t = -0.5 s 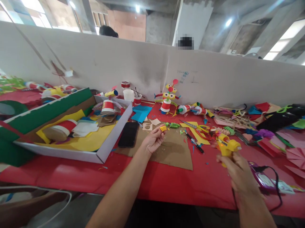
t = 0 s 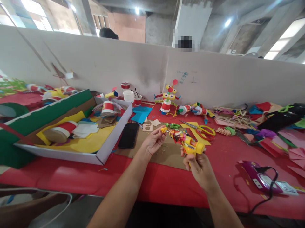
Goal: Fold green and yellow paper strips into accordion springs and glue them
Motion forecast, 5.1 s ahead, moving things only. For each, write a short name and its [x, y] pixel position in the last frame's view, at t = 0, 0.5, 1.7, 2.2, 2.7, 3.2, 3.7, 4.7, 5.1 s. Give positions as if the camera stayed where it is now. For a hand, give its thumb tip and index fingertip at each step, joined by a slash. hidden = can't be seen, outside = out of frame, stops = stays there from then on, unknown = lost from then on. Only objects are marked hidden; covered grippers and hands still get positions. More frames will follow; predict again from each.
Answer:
yellow hot glue gun: [190, 145] [180, 145] [175, 150] [176, 151] [177, 153] [178, 153] stops
right hand: [188, 152]/[182, 154] [178, 155]/[177, 154] [178, 156]/[176, 152] [180, 156]/[177, 151] [179, 158]/[178, 153] [180, 157]/[179, 151] [178, 158]/[177, 152] [182, 157]/[179, 153] [182, 157]/[180, 155]

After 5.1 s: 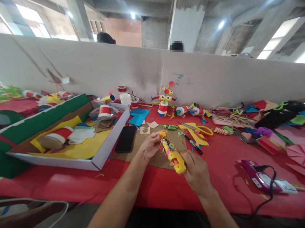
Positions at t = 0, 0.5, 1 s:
yellow hot glue gun: [174, 158] [193, 154] [218, 157]
left hand: [162, 137]/[164, 131] [160, 135]/[162, 130] [162, 134]/[156, 133]
right hand: [180, 160]/[177, 157] [195, 159]/[196, 156] [221, 163]/[226, 164]

